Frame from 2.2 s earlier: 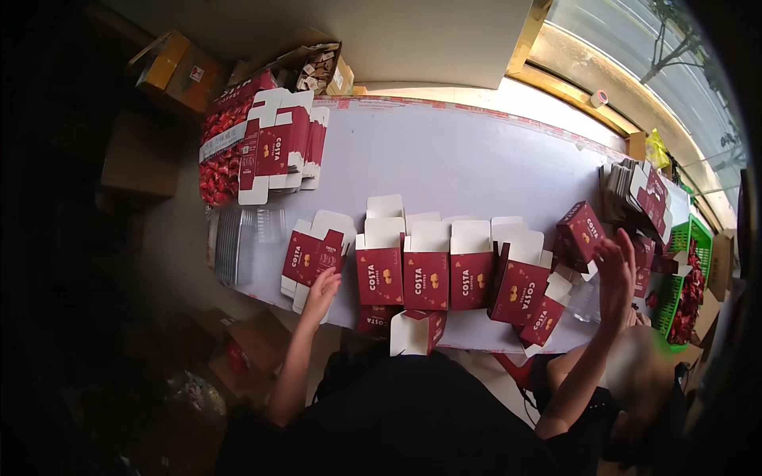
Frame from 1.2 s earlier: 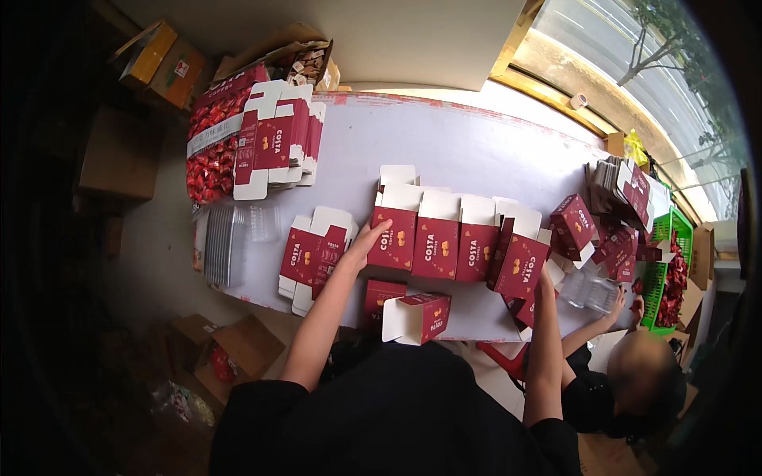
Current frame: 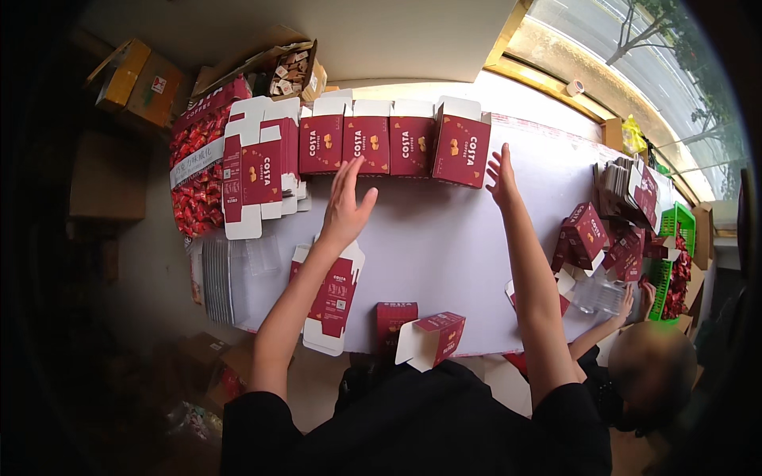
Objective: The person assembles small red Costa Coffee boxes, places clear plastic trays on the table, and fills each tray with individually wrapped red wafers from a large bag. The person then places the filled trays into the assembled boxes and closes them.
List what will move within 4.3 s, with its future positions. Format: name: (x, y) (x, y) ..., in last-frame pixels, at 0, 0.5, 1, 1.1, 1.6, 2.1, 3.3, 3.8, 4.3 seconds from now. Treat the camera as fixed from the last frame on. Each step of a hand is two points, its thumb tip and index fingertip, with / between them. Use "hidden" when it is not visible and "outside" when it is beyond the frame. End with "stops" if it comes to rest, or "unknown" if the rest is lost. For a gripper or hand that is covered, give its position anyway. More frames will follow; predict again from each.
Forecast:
closed red Costa box: (395, 321) (393, 313) (385, 248) (361, 182) (330, 133) (377, 256) (523, 222) stops
open-ended red Costa box: (431, 339) (417, 337) (442, 286) (446, 255) (402, 124) (381, 144) stops
left hand: (373, 192)/(357, 155) (392, 330)/(378, 309) (372, 245)/(353, 211) (340, 172)/(326, 150) (308, 124)/(299, 111) (357, 273)/(337, 224) (373, 346)/(371, 338) (353, 331)/(350, 320) (346, 312)/(342, 302)
right hand: (504, 147)/(491, 154) (445, 351)/(436, 305) (458, 308)/(454, 283) (465, 280)/(462, 251) (410, 140)/(431, 128) (397, 291)/(398, 227) (475, 306)/(489, 290) (473, 303)/(484, 286) (462, 303)/(470, 285)

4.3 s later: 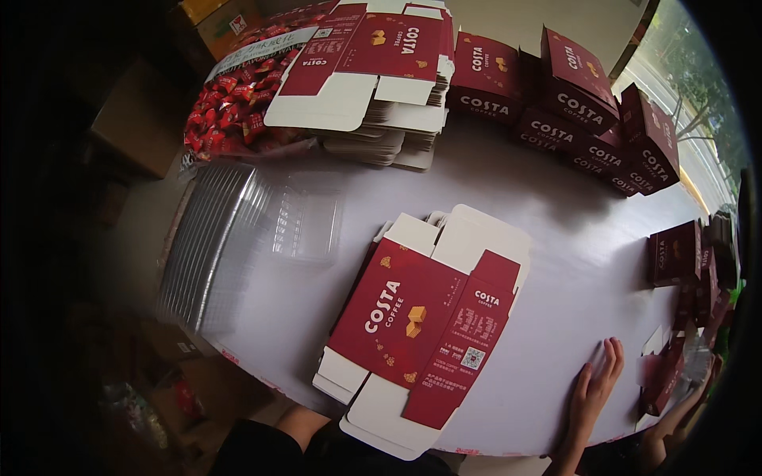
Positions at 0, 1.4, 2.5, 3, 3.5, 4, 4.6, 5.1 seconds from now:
stack of clear plastic trays: (212, 244) (211, 256) (598, 222) (570, 200) stops
stack of flat Costa box blanks: (419, 324) (419, 324) (419, 324) (424, 321) (415, 307) (557, 380) (616, 416) (616, 416)
left hand: (387, 367)/(383, 350) (186, 320)/(186, 295) (580, 213)/(557, 200) (418, 317)/(421, 237) (368, 326)/(370, 283) (516, 407)/(516, 352) unknown
right hand: (592, 367)/(609, 340) (206, 211)/(254, 176) (628, 257)/(636, 241) (626, 238)/(640, 225) (445, 351)/(487, 293) (575, 411)/(593, 378) (641, 400)/(650, 383) (653, 400)/(657, 394)

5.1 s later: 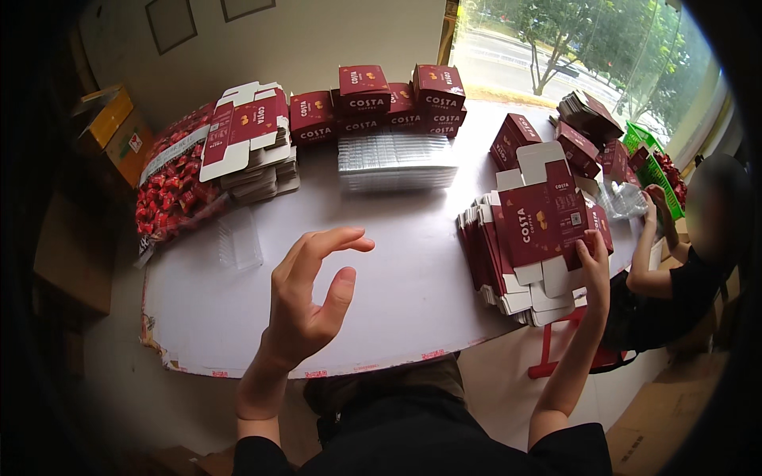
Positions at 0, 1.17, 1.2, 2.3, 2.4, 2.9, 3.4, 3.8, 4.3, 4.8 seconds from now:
red Costa box: (543, 220) (348, 242) (349, 243) (384, 292) (386, 292) (344, 292) (377, 68) (375, 79) stops
red Costa box: hidden hidden hidden hidden hidden hidden hidden hidden (540, 227) (327, 230)
left hand: (349, 277)/(353, 235) (325, 245)/(282, 195) (326, 245)/(291, 198) (364, 267)/(348, 225) (362, 265)/(350, 226) (323, 234)/(337, 224) (325, 230)/(335, 227) (331, 238)/(341, 235) (349, 244)/(358, 242) (266, 238)/(281, 222)
right hand: (578, 240)/(579, 235) (360, 284)/(357, 241) (360, 280)/(362, 232) (389, 237)/(393, 232) (391, 236)/(395, 234) (378, 246)/(359, 233) (380, 81)/(403, 87) (417, 198)/(421, 157) (566, 232)/(577, 224) (382, 227)/(373, 220)

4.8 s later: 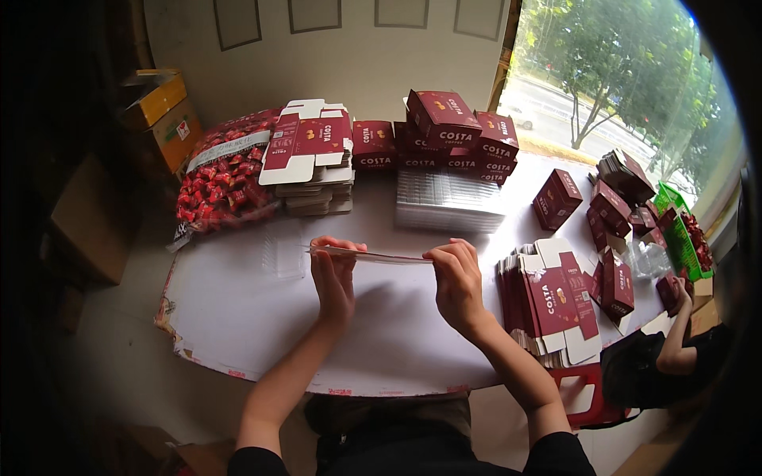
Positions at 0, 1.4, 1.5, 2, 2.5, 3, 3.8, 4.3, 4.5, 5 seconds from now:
red Costa box: (381, 255) (426, 307) (419, 312) (423, 315) (400, 313) (502, 113) (505, 124) stops
red Costa box: hidden hidden hidden hidden hidden hidden (562, 298) (567, 274) (527, 218) (377, 272)
left hand: (320, 251)/(334, 240) (402, 283)/(383, 262) (400, 281)/(376, 249) (407, 285)/(399, 257) (384, 266)/(389, 260) (365, 253)/(372, 252) (406, 281)/(415, 284) (407, 282)/(415, 281) (383, 274)/(395, 246) (349, 255)/(336, 227)
right hand: (435, 261)/(429, 253) (438, 266)/(437, 238) (431, 268)/(428, 260) (435, 267)/(437, 268) (423, 280)/(421, 277) (530, 144)/(515, 140) (567, 289)/(583, 260) (589, 258)/(593, 240) (575, 238)/(574, 220) (409, 298)/(430, 262)

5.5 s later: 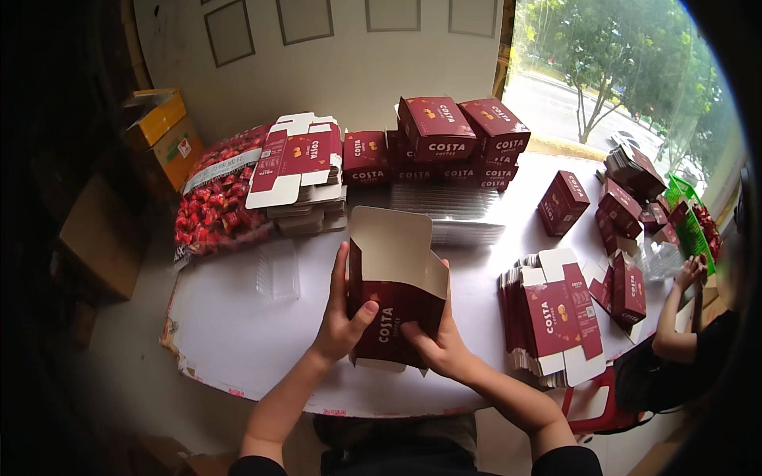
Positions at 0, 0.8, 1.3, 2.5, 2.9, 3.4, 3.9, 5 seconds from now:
red Costa box: (396, 303) (410, 343) (415, 348) (468, 88) (460, 111) stops
red Costa box: hidden hidden hidden hidden hidden (565, 310) (509, 229) (363, 306)
left hand: (376, 305)/(352, 247) (400, 308)/(377, 272) (405, 314)/(392, 269) (368, 275)/(380, 276) (374, 278)/(387, 279) (395, 295)/(406, 297) (351, 280)/(374, 263) (343, 335)/(305, 259)
right hand: (404, 327)/(438, 260) (425, 289)/(430, 283) (429, 288)/(422, 294) (478, 125)/(464, 124) (486, 132)/(477, 156) (571, 302)/(586, 297) (562, 261)/(566, 246) (373, 349)/(407, 282)

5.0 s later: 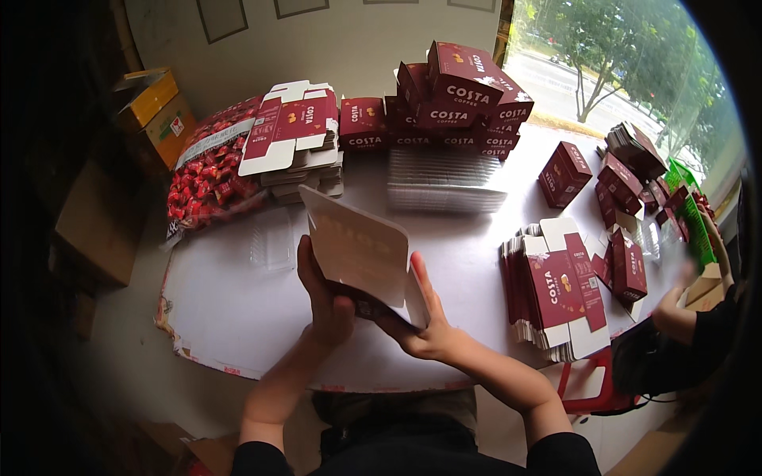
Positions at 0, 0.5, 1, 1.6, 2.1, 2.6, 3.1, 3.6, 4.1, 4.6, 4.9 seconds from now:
red Costa box: (464, 75) (464, 75) (464, 75) (464, 75) (464, 75) (464, 75) (464, 75) (464, 75) (464, 75) (470, 220) (455, 234)
red Costa box: (363, 271) (394, 296) (402, 306) (405, 305) (407, 308) (382, 301) (560, 83) (553, 191) stops
left hand: (342, 304)/(301, 224) (379, 260)/(370, 259) (387, 263)/(358, 221) (396, 279)/(388, 227) (394, 276)/(392, 238) (366, 249)/(371, 240) (357, 238)/(367, 234) (368, 246)/(378, 240) (388, 259)/(394, 251) (390, 254)/(359, 211) (401, 271)/(382, 222)
right hand: (373, 320)/(409, 246) (409, 246)/(413, 259) (414, 249)/(418, 247) (424, 250)/(425, 245) (423, 248)/(418, 251) (407, 258)/(393, 244) (564, 115)/(570, 125) (532, 159)/(539, 145) (564, 238)/(589, 197) (504, 227)/(519, 181) (498, 242)/(501, 196)

